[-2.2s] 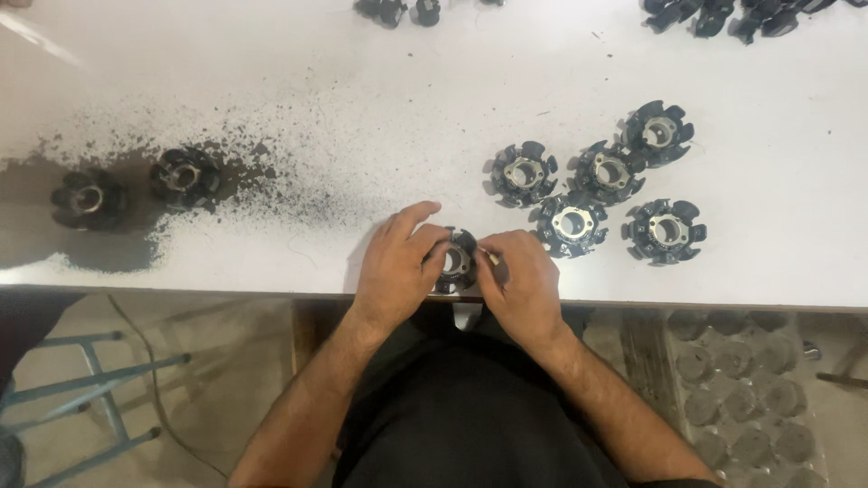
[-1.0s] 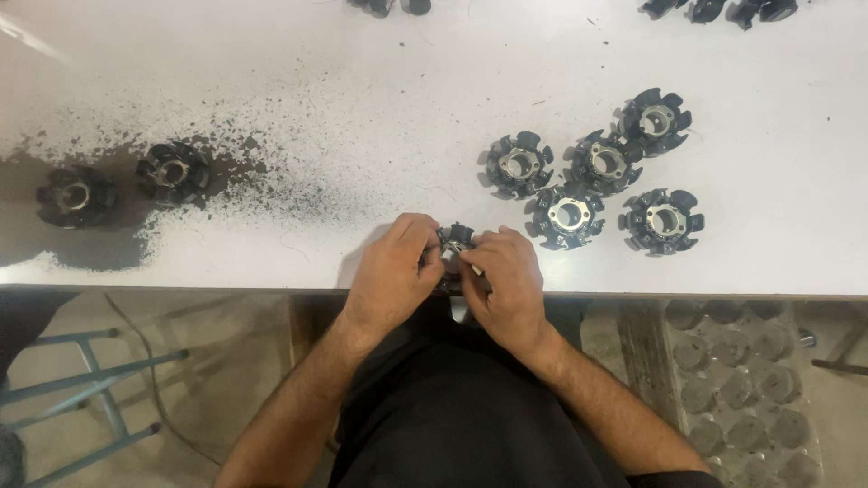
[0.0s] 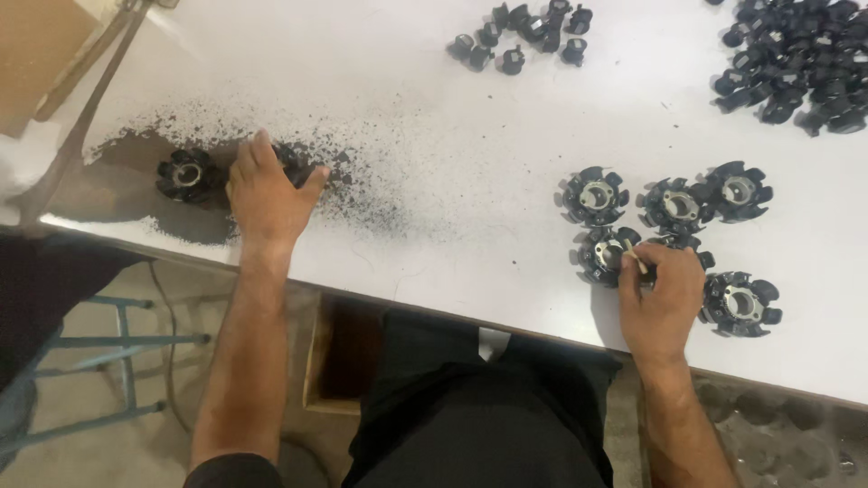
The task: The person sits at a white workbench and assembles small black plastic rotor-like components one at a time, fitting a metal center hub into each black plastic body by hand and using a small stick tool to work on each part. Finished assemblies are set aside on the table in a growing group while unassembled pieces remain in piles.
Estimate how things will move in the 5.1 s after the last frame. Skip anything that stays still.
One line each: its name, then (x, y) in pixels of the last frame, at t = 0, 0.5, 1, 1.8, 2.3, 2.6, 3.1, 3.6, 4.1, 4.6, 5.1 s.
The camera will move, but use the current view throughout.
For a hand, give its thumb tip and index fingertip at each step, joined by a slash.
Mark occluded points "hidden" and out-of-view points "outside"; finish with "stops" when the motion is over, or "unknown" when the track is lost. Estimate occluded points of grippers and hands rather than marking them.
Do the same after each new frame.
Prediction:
black rotor with metal hub: (281, 168) (404, 236) (547, 300) (542, 303) (542, 302) (537, 300) (534, 301) (535, 302) (542, 306) (538, 307) (534, 307)
small stick blade tool: (635, 256) (613, 285) (594, 298) (559, 323) (558, 314) (560, 317) (569, 318) (568, 309) (567, 306) (552, 310) (541, 304)
left hand: (327, 173)/(264, 131) (413, 277)/(421, 194) (551, 324)/(556, 292) (532, 305)/(533, 294) (537, 302)/(534, 296) (527, 301)/(525, 297) (525, 296)/(521, 278) (525, 291)/(523, 278) (524, 300)/(533, 284) (516, 296)/(519, 284) (513, 302)/(516, 289)
right hand: (627, 261)/(636, 254) (608, 293)/(621, 288) (593, 313)/(604, 305) (550, 320)/(560, 309) (552, 315)/(559, 307) (551, 316)/(559, 308) (557, 312)/(567, 305) (558, 304)/(568, 298) (557, 306)/(567, 296) (545, 317)/(555, 303) (538, 310)/(545, 302)

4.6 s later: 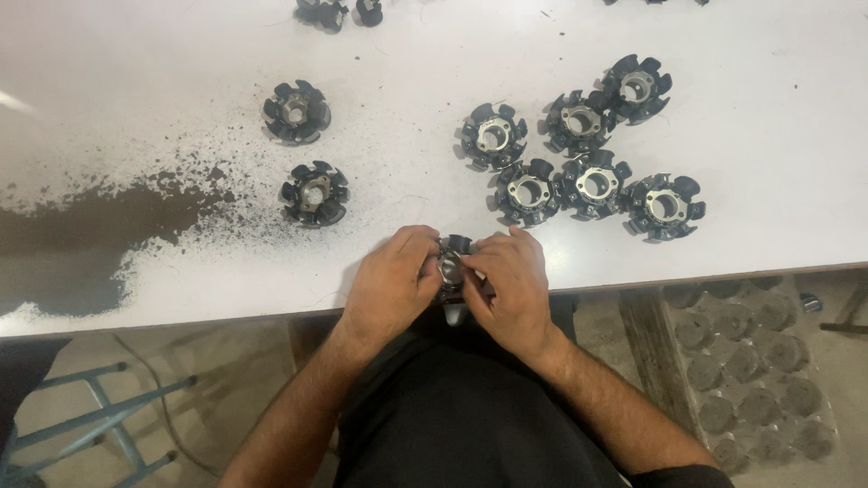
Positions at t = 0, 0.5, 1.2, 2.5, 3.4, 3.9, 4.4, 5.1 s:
black rotor with metal hub: (450, 268) (438, 271) (427, 277) (502, 205) stops
black rotor with metal hub: (315, 194) (315, 194) (315, 194) (445, 276) stops
small stick blade tool: (469, 266) (457, 263) (461, 268) (476, 289) (473, 283) (464, 279) (476, 273) (470, 268)
left hand: (432, 262)/(431, 249) (431, 269)/(428, 255) (437, 275)/(431, 264) (447, 281)/(442, 259) (444, 273)/(436, 274) (442, 272)/(434, 270) (429, 264)/(425, 252) (425, 269)/(422, 259)
right hand: (467, 274)/(469, 259) (458, 269)/(458, 261) (456, 270)/(457, 264) (470, 289)/(473, 276) (465, 283)/(468, 272) (462, 281)/(461, 273) (466, 269)/(470, 260) (461, 266)/(464, 256)

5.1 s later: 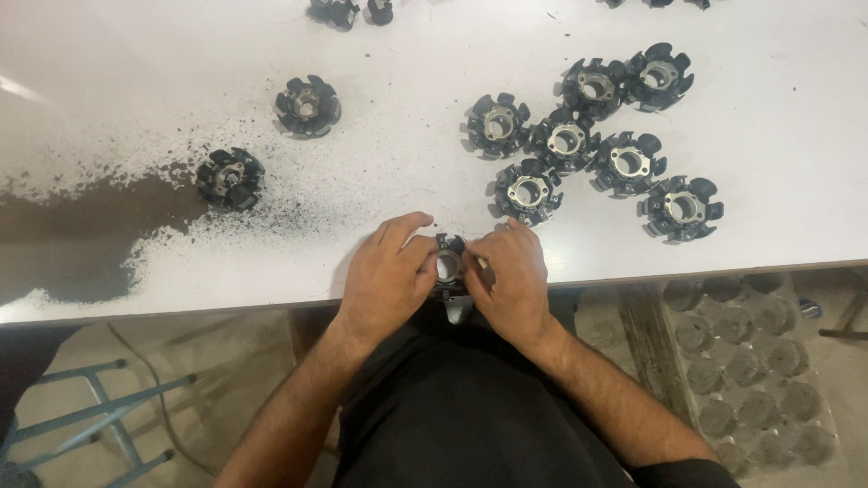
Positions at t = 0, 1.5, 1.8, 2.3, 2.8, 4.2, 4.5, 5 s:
black rotor with metal hub: (306, 107) (306, 107) (309, 105) (433, 240) (445, 248) (442, 251) (439, 251) (445, 256)
black rotor with metal hub: (446, 264) (454, 253) (497, 220) (527, 183) (535, 179) stops
small stick blade tool: (477, 259) (489, 244) (526, 211) (568, 184) (475, 260) (466, 254) (475, 250) (471, 258)
left hand: (432, 259)/(429, 250) (398, 217)/(382, 192) (342, 131)/(305, 47) (467, 265)/(419, 202) (449, 255)/(441, 240) (442, 247)/(434, 247) (432, 238)/(429, 224) (435, 243)/(434, 229)
right hand: (468, 257)/(472, 247) (484, 245)/(485, 236) (518, 212)/(522, 200) (558, 186)/(568, 176) (470, 263)/(473, 248) (462, 257)/(460, 246) (466, 247)/(470, 237) (464, 259)/(465, 247)

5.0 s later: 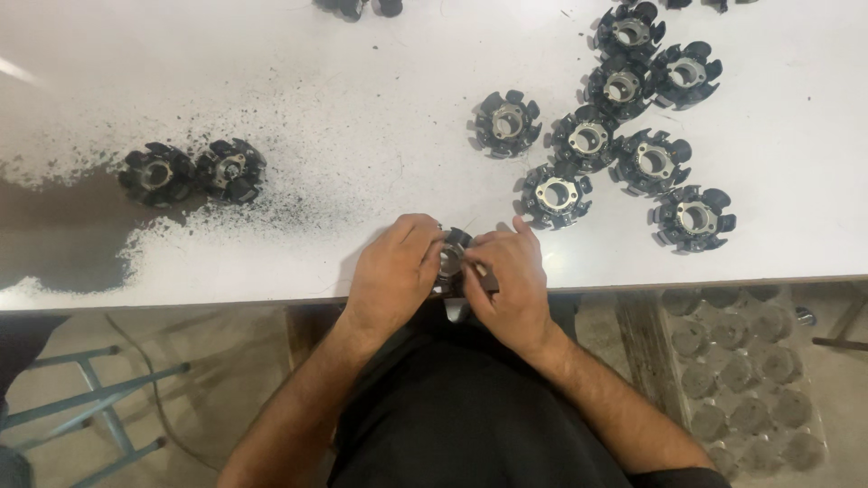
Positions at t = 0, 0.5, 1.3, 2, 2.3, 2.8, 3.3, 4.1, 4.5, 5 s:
black rotor with metal hub: (449, 260) (448, 260) (449, 262) (531, 221) (545, 212) stops
black rotor with metal hub: (229, 171) (229, 171) (229, 171) (320, 226) (459, 266) (463, 270) (459, 262) (462, 262) (461, 260) (455, 263)
small stick blade tool: (476, 264) (469, 266) (464, 261) (553, 215) (557, 232) (496, 286) (489, 273) (486, 270) (486, 270) (498, 264)
left hand: (439, 247)/(439, 234) (438, 248)/(435, 239) (434, 258)/(430, 250) (328, 263)/(322, 186) (482, 296)/(441, 246) (465, 273)/(458, 260) (456, 267)/(447, 258) (460, 258)/(453, 258) (455, 261)/(449, 260) (451, 258)/(440, 243)
right hand: (469, 264)/(470, 253) (463, 270)/(465, 258) (461, 265)/(458, 254) (544, 217)/(549, 208) (553, 234)/(562, 227) (489, 285)/(494, 276) (482, 271)/(485, 260) (479, 271)/(483, 260) (477, 272)/(480, 259) (488, 262)/(493, 252)

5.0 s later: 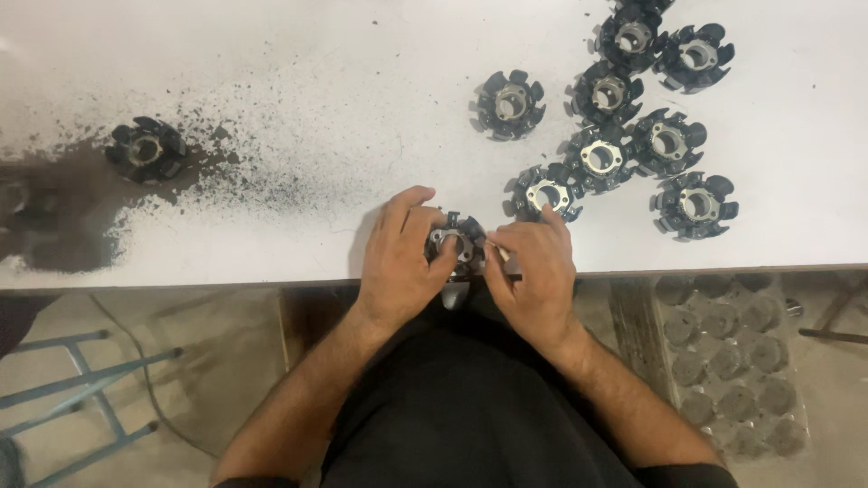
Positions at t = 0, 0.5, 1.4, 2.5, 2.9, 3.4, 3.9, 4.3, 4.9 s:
black rotor with metal hub: (454, 247) (455, 244) (459, 248) (457, 250) (469, 184) (471, 147) stops
black rotor with metal hub: (145, 150) (145, 150) (145, 150) (145, 150) (145, 150) (271, 179) (417, 235) (430, 239) (429, 242)
small stick blade tool: (498, 248) (492, 244) (479, 249) (476, 249) (525, 186) (489, 225) (505, 237) (465, 250) (460, 247)
left hand: (450, 242)/(439, 226) (447, 239)/(438, 221) (445, 235)/(442, 224) (444, 250)/(439, 238) (377, 207)/(359, 185) (320, 225)/(250, 128) (457, 263)/(429, 199) (436, 248)/(428, 232) (432, 250)/(429, 240)
right hand: (487, 246)/(494, 236) (482, 245)/(486, 232) (474, 255)/(476, 242) (471, 252)/(474, 244) (511, 176)/(512, 170) (489, 228)/(492, 215) (512, 249)/(521, 238) (462, 254)/(463, 241) (454, 253)/(451, 237)

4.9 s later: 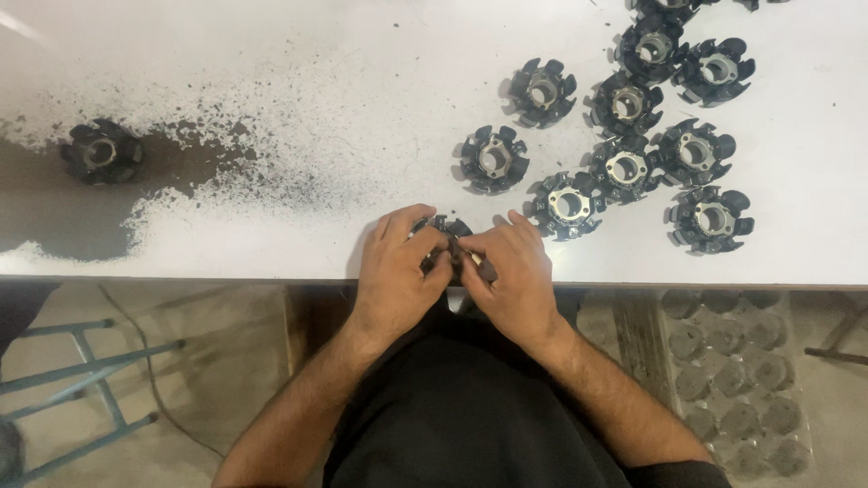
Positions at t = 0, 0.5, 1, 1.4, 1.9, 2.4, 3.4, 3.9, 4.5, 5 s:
black rotor with metal hub: (446, 249) (447, 245) (445, 245) (445, 246) (444, 247) (448, 251) (450, 257) (481, 211) (516, 155) (516, 155)
black rotor with metal hub: (102, 152) (102, 152) (102, 152) (102, 152) (102, 152) (102, 152) (102, 152) (105, 150) (267, 179) (429, 252)
small stick blade tool: (472, 253) (474, 254) (469, 254) (489, 242) (482, 243) (477, 254) (463, 259) (494, 227) (512, 196) (520, 240)
left hand: (443, 255)/(441, 246) (446, 244)/(437, 243) (443, 245)/(436, 245) (428, 245)/(415, 230) (433, 237)/(432, 222) (433, 233)/(435, 222) (426, 254)/(427, 243) (188, 129)/(97, 97) (308, 202)/(271, 117) (460, 316)/(460, 215)
right hand: (465, 259)/(464, 243) (466, 255)/(467, 242) (465, 255)/(463, 245) (483, 242)/(490, 234) (473, 242)/(476, 231) (467, 254)/(470, 241) (459, 263)/(458, 253) (491, 229)/(496, 227) (505, 197)/(505, 187) (525, 249)/(531, 239)

